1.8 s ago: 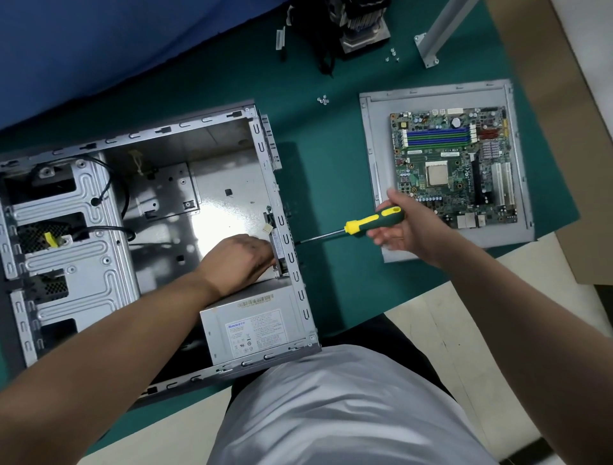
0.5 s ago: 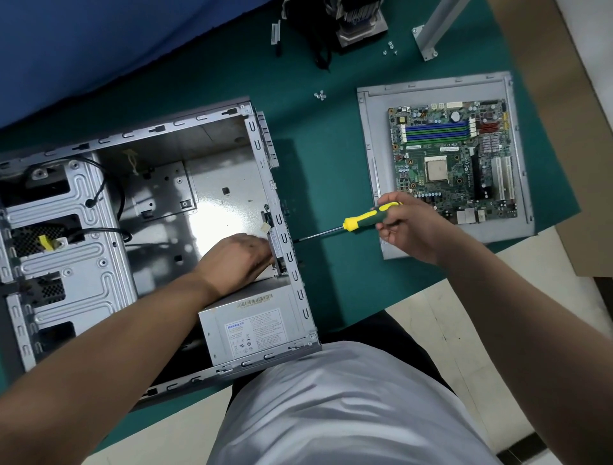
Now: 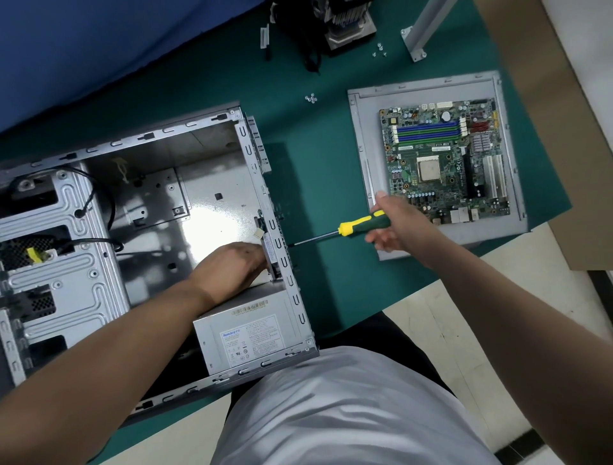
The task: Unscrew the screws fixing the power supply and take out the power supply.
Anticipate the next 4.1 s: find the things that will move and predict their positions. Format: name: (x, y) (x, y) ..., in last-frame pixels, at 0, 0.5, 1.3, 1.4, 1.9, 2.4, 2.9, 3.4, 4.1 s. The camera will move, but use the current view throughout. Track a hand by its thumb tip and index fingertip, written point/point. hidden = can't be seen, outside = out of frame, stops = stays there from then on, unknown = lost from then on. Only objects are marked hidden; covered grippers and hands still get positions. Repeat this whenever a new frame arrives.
yellow and green screwdriver: (346, 229) (346, 226) (348, 231) (350, 230) (359, 226) (363, 216) (347, 219) (363, 196) (339, 187)
small silver screw: (291, 245) (292, 245) (289, 244) (289, 239) (298, 226) (290, 215) (271, 230) (269, 224) (309, 214)
left hand: (264, 262)/(257, 270) (266, 262)/(258, 270) (265, 263)/(260, 270) (265, 263)/(259, 270) (269, 262)/(260, 270) (226, 209)/(234, 205) (262, 235)/(266, 230) (251, 223)/(248, 218) (305, 214)/(295, 197)
right hand: (374, 203)/(374, 218) (380, 211)/(374, 214) (376, 225)/(375, 218) (379, 224)/(379, 218) (386, 221)/(388, 219) (391, 209)/(394, 210) (378, 213)/(382, 213) (403, 162)/(391, 179) (313, 208)/(312, 207)

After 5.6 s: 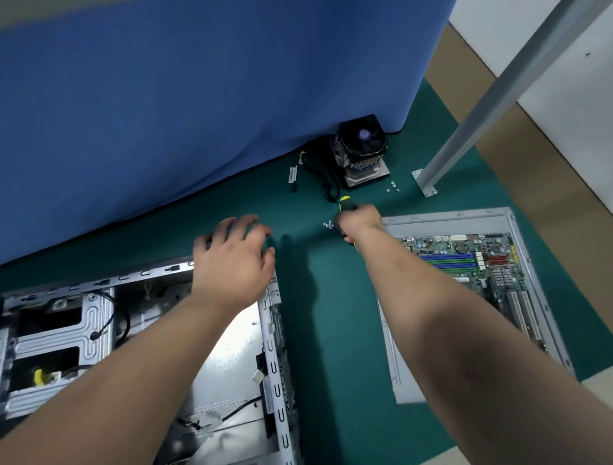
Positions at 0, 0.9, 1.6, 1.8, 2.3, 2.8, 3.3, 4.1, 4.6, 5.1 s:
yellow and green screwdriver: (346, 203) (371, 323) (364, 366) (370, 367) (357, 373) stops
left hand: (266, 248)/(265, 234) (220, 328)/(221, 319) (270, 394)/(272, 386) (269, 398)/(263, 395) (267, 399)/(252, 407) (266, 398)/(250, 408) (266, 397)/(252, 405) stops
right hand: (341, 219)/(340, 217) (366, 276)/(370, 277) (394, 337)/(392, 340) (398, 339)/(402, 340) (386, 349)/(387, 351) (387, 353)/(391, 355) (388, 359)/(394, 355) (385, 349)/(387, 358) (390, 344)/(389, 365) (394, 354)/(384, 357)

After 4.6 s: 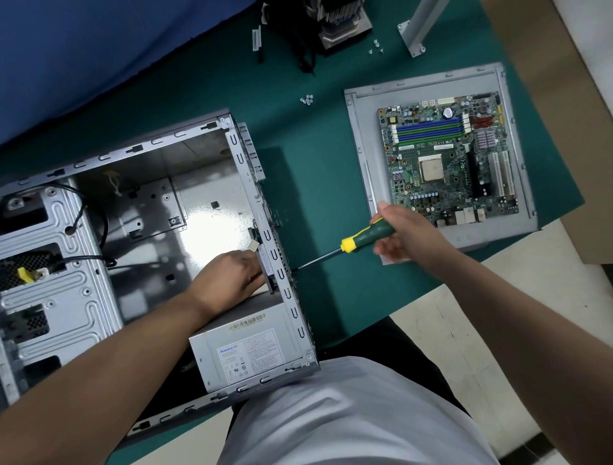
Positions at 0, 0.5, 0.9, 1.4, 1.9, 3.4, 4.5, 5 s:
yellow and green screwdriver: (348, 244) (349, 245) (348, 242) (349, 244) (351, 247) (350, 244) (337, 229) (325, 230)
right hand: (377, 211)/(377, 232) (382, 218)/(372, 225) (377, 206)/(372, 230) (380, 216)/(375, 225) (379, 213)/(384, 233) (378, 218)/(373, 229) (359, 244)/(366, 238) (325, 251)/(326, 249)

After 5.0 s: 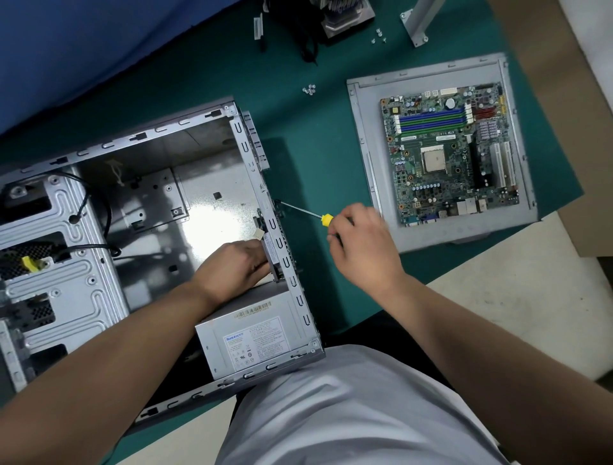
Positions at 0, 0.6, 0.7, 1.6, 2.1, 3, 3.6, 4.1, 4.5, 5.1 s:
yellow and green screwdriver: (328, 221) (318, 235) stops
right hand: (329, 242)/(329, 239) (293, 258)/(295, 266) (293, 258)/(295, 265) (291, 253)/(293, 268) (294, 253)/(299, 263) (296, 256)/(294, 264) (294, 260)/(294, 263) (300, 265)/(294, 262) (306, 261)/(297, 260) (293, 262)/(287, 267)

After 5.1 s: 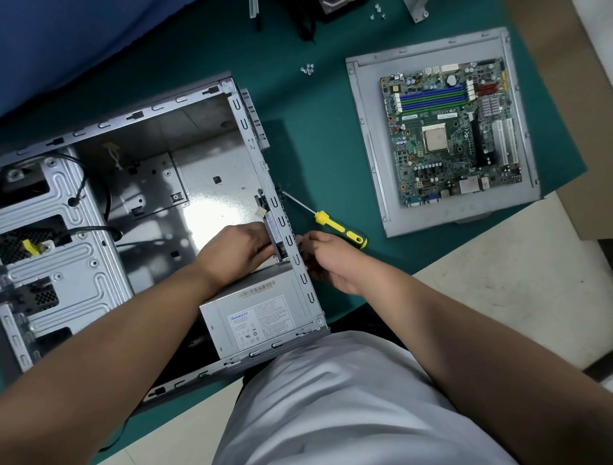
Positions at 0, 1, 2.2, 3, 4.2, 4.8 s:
black cable with port connector: hidden hidden hidden (250, 223) (261, 184) (242, 178)
small silver screw: (301, 245) (310, 225) (315, 71) hidden hidden hidden
left hand: (276, 244)/(267, 248) (271, 248)/(264, 250) (271, 238)/(256, 250) (244, 228)/(235, 234) (235, 205)/(250, 231) (217, 184)/(230, 191)
right hand: (296, 245)/(290, 250) (314, 228)/(311, 227) (320, 71)/(315, 69) (325, 175)/(322, 163) (252, 202)/(274, 194) (259, 181)/(281, 191)

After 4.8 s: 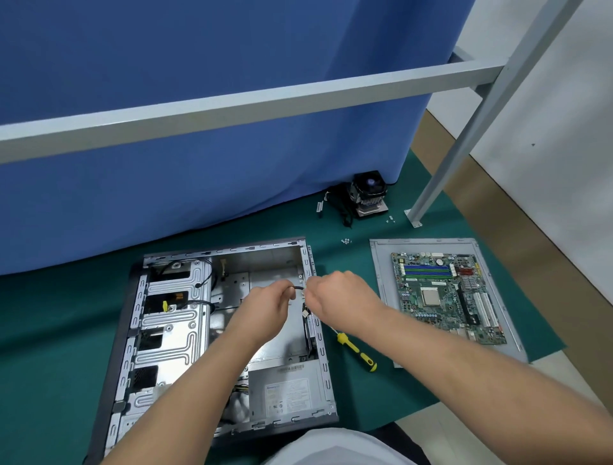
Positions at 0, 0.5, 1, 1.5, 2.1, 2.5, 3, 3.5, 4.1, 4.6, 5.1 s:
yellow and green screwdriver: (343, 338) (343, 338) (343, 338) (343, 338) (340, 333) (370, 307) (394, 304) (387, 320) stops
open metal computer case: (220, 336) (220, 336) (220, 336) (220, 336) (220, 336) (220, 336) (217, 339) (223, 337) (241, 325) (266, 302) (267, 301)
black cable with port connector: (300, 288) (312, 270) (359, 218) (333, 200) stops
left hand: (287, 287)/(291, 294) (276, 267)/(276, 269) (267, 229)/(261, 241) (263, 233)/(256, 250) (269, 242)/(267, 236) (234, 306)/(233, 283) (218, 343)/(225, 304) (204, 358)/(196, 297) (215, 322)/(232, 267) (229, 274)/(253, 243) (200, 308)/(208, 273)
right hand: (312, 288)/(322, 296) (328, 269)/(324, 266) (357, 222)/(353, 218) (339, 209)/(338, 205) (337, 342)/(343, 328) (375, 316)/(380, 312) (395, 310)/(401, 299) (321, 308)/(302, 316) (337, 344)/(330, 336) (293, 378)/(302, 355) (335, 275)/(337, 258)

